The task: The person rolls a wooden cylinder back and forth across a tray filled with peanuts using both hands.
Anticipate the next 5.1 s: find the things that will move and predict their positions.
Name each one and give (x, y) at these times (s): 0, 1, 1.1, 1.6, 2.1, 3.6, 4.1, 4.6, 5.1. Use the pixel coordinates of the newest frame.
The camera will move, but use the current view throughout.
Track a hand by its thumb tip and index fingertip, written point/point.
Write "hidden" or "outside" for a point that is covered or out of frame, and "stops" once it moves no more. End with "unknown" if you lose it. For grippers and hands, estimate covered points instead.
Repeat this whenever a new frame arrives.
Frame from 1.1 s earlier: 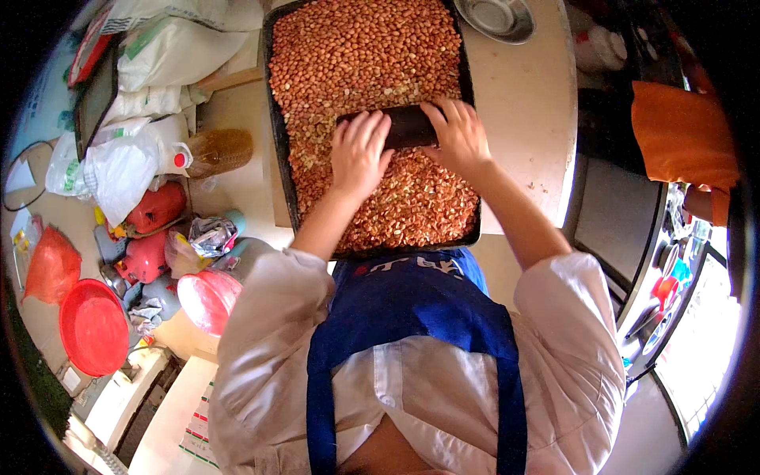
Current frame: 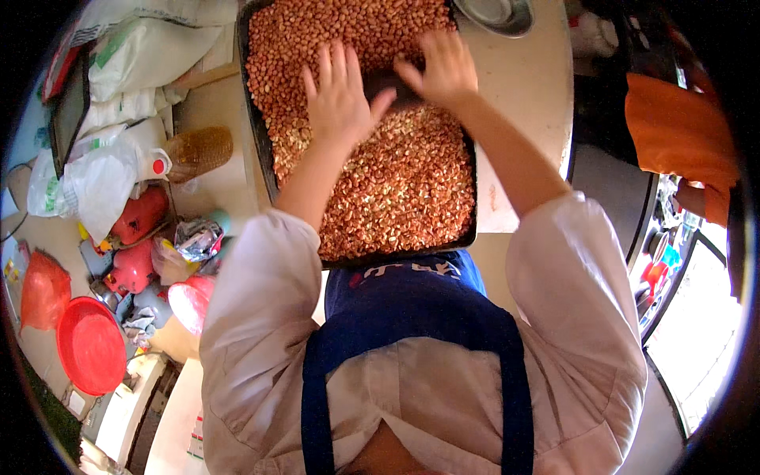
dark wooden rolling cylinder: (386, 91) (317, 98) (325, 103) (348, 109) (387, 118) (368, 106) (320, 92) (346, 96) (389, 115)
left hand: (388, 89)/(349, 47) (282, 64)/(241, 48) (305, 75)/(258, 55) (337, 99)/(297, 64) (380, 141)/(372, 100) (353, 132)/(341, 87) (296, 72)/(250, 56) (334, 79)/(287, 49) (367, 137)/(357, 91)
right hand: (399, 65)/(421, 35) (324, 41)/(341, 2) (339, 60)/(356, 26) (358, 92)/(373, 56) (412, 132)/(420, 88) (401, 119)/(390, 75) (323, 50)/(339, 6) (359, 70)/(382, 37) (419, 131)/(418, 85)

